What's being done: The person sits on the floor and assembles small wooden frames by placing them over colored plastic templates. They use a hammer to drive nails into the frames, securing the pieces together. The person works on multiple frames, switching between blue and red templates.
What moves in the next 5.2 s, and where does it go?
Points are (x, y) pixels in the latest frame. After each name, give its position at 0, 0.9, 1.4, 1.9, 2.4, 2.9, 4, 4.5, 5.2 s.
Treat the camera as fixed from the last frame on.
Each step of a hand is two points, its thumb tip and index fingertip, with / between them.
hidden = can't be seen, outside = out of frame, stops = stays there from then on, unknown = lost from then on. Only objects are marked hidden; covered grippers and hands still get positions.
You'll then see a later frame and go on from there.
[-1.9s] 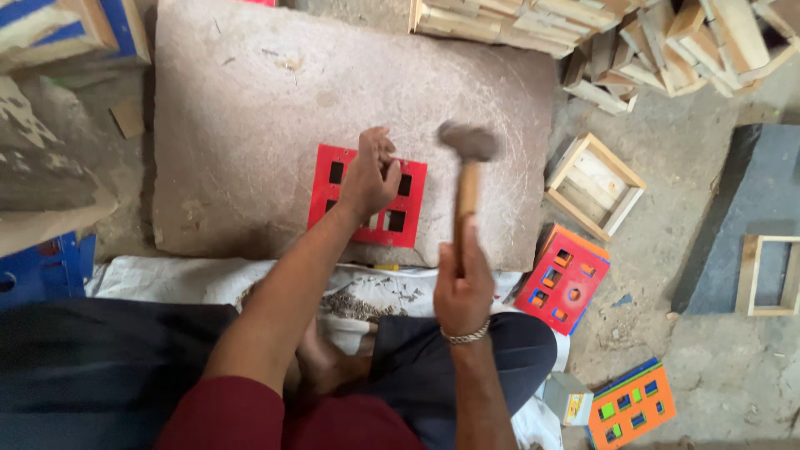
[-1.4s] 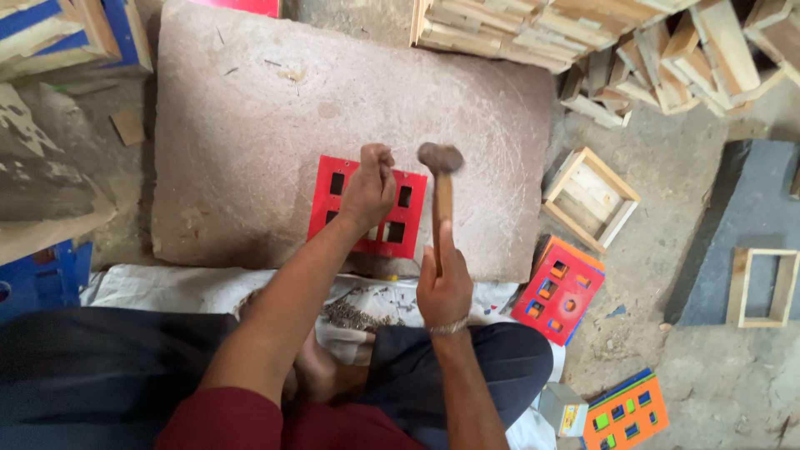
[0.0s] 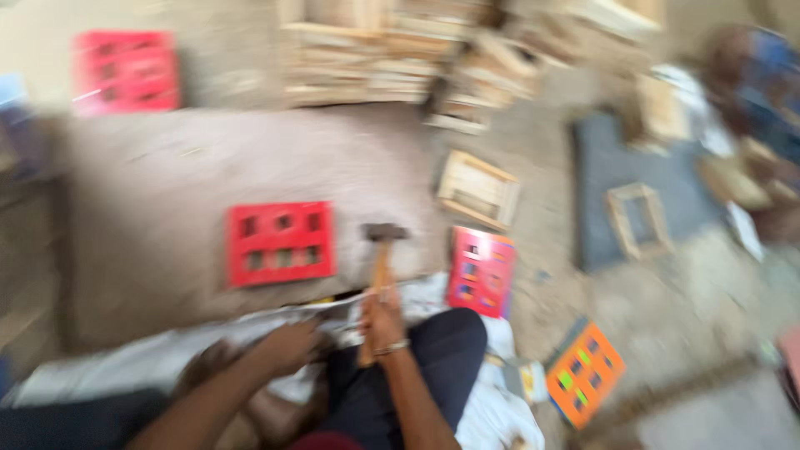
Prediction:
wooden-handled hammer: (380, 278) (368, 269) (368, 273) (373, 277) (373, 275) (372, 273) (266, 228) (270, 227) (267, 218)
wooden frame with red cut-out template: (281, 243) (281, 243) (281, 243) (261, 247) (252, 244) (250, 243) (234, 241) stops
left hand: (317, 355)/(323, 345) (316, 333)/(310, 330) (279, 285)/(281, 278) (224, 224)/(221, 219) (239, 219)/(239, 214) (240, 218)/(242, 215) (237, 220)/(212, 203) (236, 218)/(209, 200) (222, 219)/(207, 209)
right hand: (369, 291)/(387, 268) (355, 287)/(377, 264) (356, 293)/(377, 269) (363, 293)/(383, 271) (362, 293)/(383, 269) (360, 290)/(380, 265) (280, 267)/(275, 231) (283, 267)/(279, 231) (278, 262)/(276, 228)

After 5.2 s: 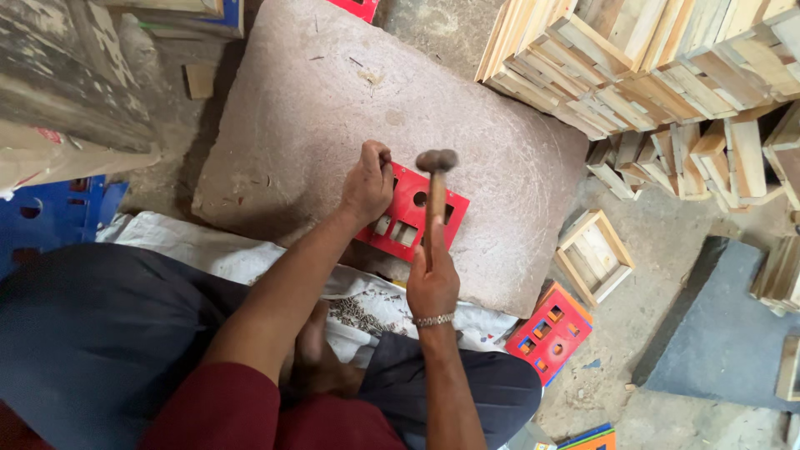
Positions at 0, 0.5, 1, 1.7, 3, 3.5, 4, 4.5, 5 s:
wooden-handled hammer: (436, 202) (428, 278) (443, 311) (465, 325) (488, 314) (478, 320) (478, 313) stops
wooden frame with red cut-out template: (411, 214) (409, 218) (410, 219) (425, 235) (443, 253) (417, 221) stops
left hand: (385, 165)/(380, 150) (390, 162)/(387, 149) (388, 204)/(365, 205) (442, 205)/(442, 202) (448, 267)/(445, 236) (442, 219)/(451, 183) (361, 319)/(360, 314) (381, 347)/(373, 340) (437, 235)/(435, 233)
right hand: (418, 249)/(439, 219) (407, 310)/(437, 284) (421, 329)/(455, 301) (444, 343)/(474, 322) (455, 361)/(492, 337) (457, 334)/(489, 314) (462, 327)/(489, 306) stops

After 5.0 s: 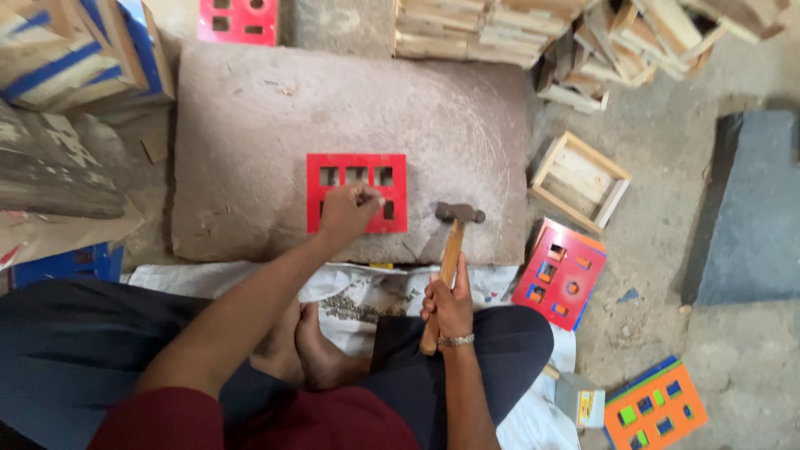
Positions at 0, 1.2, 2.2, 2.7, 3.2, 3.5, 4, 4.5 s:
wooden-handled hammer: (450, 260) (466, 261) (457, 252) (414, 198) (404, 183) (403, 187) (401, 187) (406, 179)
left hand: (381, 200)/(380, 199) (436, 191)/(435, 188) (378, 162)/(381, 159) (377, 165)/(374, 142) (377, 166)/(363, 134) stops
right hand: (433, 278)/(461, 254) (448, 275)/(477, 256) (434, 277)/(467, 254) (407, 242)/(420, 210) (402, 230)/(408, 195) (402, 233)/(409, 197) (400, 233)/(407, 197) (402, 225)/(411, 191)

